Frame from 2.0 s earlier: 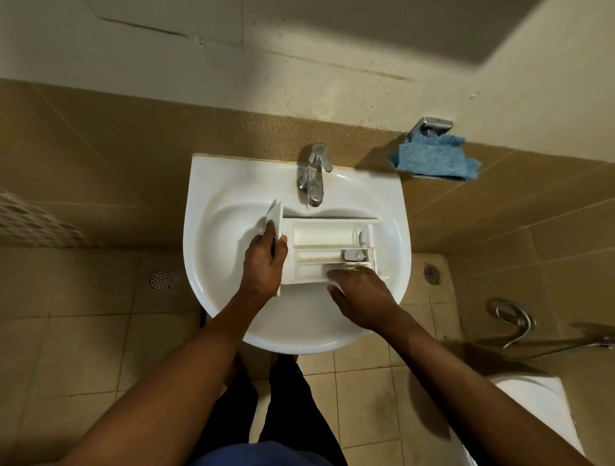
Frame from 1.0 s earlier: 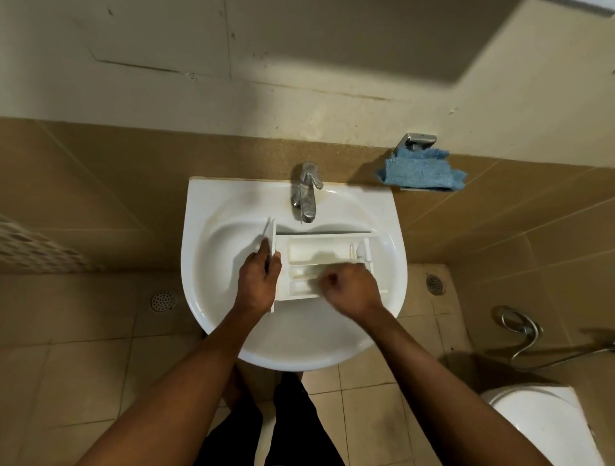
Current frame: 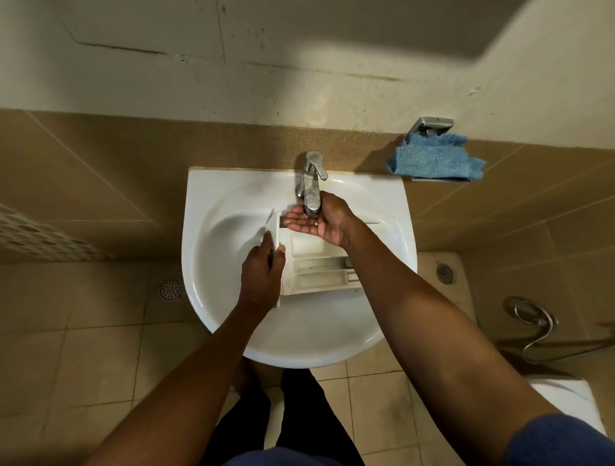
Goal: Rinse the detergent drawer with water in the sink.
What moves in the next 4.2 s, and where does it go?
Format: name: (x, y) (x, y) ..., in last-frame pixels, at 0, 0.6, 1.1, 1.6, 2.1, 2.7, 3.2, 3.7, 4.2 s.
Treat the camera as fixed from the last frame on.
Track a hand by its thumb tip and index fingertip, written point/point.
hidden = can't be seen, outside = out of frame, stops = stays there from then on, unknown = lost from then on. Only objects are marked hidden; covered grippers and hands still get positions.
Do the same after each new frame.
right hand: (309, 200)/(290, 215) (316, 279)/(311, 283) (305, 289)/(310, 288) (285, 299)/(297, 286) (294, 303)/(302, 283) (316, 188)/(292, 194) (309, 197)/(286, 204) (311, 268)/(304, 270) (293, 274)/(302, 278)

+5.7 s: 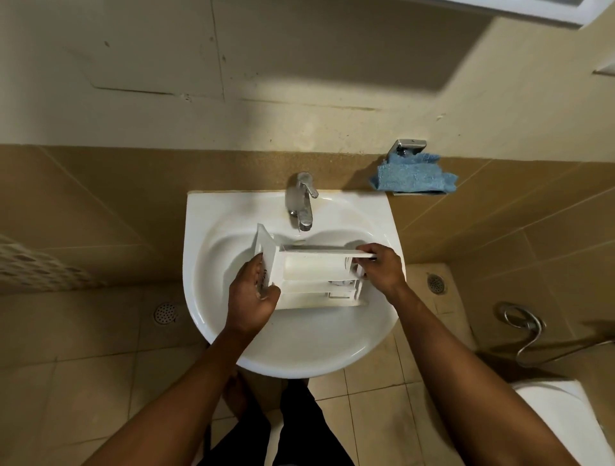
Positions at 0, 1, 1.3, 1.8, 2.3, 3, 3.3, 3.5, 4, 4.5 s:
white plastic detergent drawer: (312, 275) (309, 281) (314, 273) (300, 275) (293, 268) (295, 268) (295, 270) stops
left hand: (275, 286)/(260, 255) (271, 324)/(273, 287) (275, 316)/(273, 280) (273, 266)/(261, 266) (271, 246)/(256, 254) (272, 240)/(253, 250) (272, 240)/(253, 250) (272, 240)/(254, 250) (272, 241)/(253, 249) (273, 241)/(250, 247)
right hand: (361, 261)/(357, 253) (357, 285)/(362, 279) (360, 270)/(361, 258) (342, 231)/(339, 229) (304, 220)/(283, 223) (312, 265)/(292, 276) (300, 288)/(294, 293) (305, 294)/(303, 287) (293, 303)/(303, 291) (323, 221)/(310, 226)

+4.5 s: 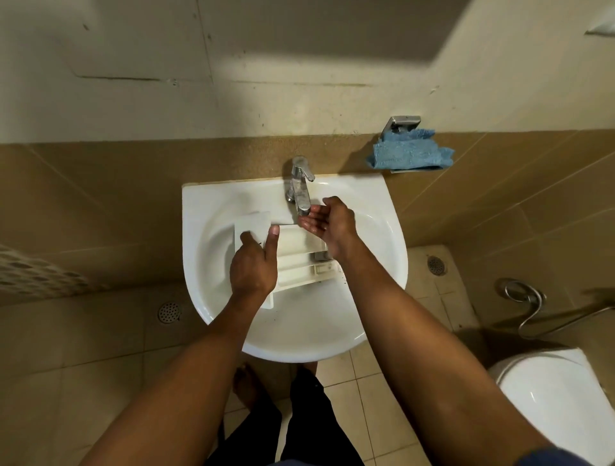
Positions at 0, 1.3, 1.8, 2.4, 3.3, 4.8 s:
right hand: (321, 205)/(308, 210) (303, 290)/(298, 278) (317, 291)/(307, 275) (315, 261)/(307, 264) (321, 231)/(308, 243) (323, 279)/(313, 280)

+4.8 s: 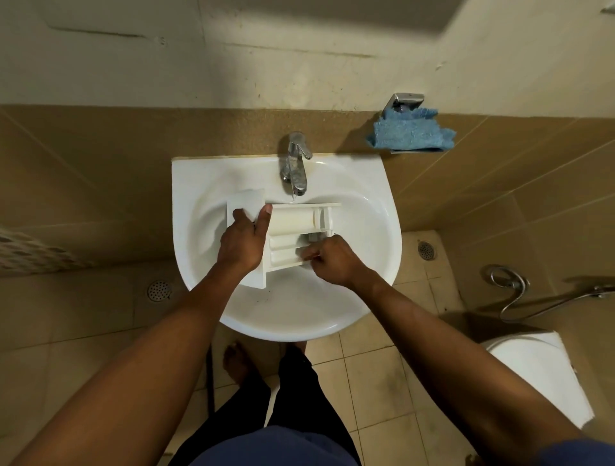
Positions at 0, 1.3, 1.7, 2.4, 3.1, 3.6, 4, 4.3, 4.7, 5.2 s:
right hand: (316, 261)/(307, 261) (298, 179)/(279, 184) (300, 183)/(278, 191) (328, 240)/(318, 246) (302, 240)/(297, 243) (304, 176)/(283, 186) (297, 174)/(277, 180) (299, 179)/(277, 185) (312, 198)/(295, 197) (306, 202)/(288, 204)

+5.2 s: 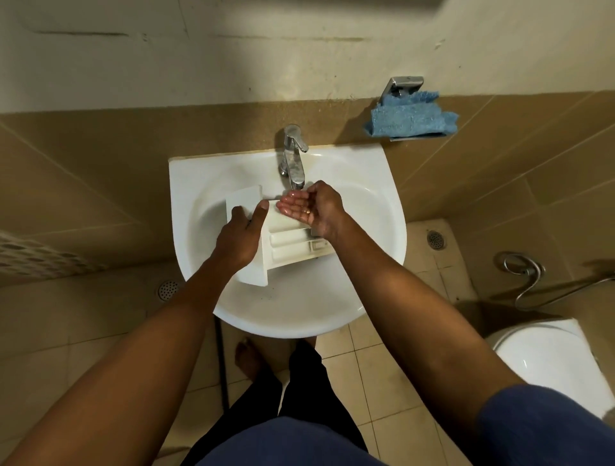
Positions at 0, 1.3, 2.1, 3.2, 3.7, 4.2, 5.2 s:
right hand: (305, 196)/(287, 198) (316, 258)/(320, 241) (291, 170)/(272, 175) (328, 247)/(317, 234) (299, 276)/(303, 248) (294, 294)/(272, 270) (302, 179)/(282, 178)

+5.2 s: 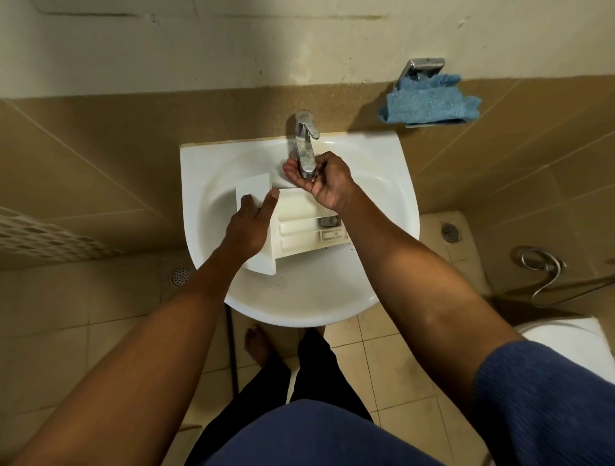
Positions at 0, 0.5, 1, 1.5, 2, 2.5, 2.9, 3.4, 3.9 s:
left hand: (274, 191)/(261, 213) (275, 189)/(261, 214) (274, 188)/(262, 211) (273, 188)/(262, 210) (273, 188)/(262, 212) (273, 188)/(262, 211) (274, 189)/(264, 207) (274, 190)/(263, 208) (269, 186)/(253, 202)
right hand: (312, 167)/(291, 166) (292, 232)/(282, 248) (295, 237)/(281, 244) (279, 249)/(284, 251) (321, 181)/(312, 177) (312, 172)/(289, 176) (298, 217)/(282, 212) (294, 223)/(304, 209) (282, 227)/(277, 231)

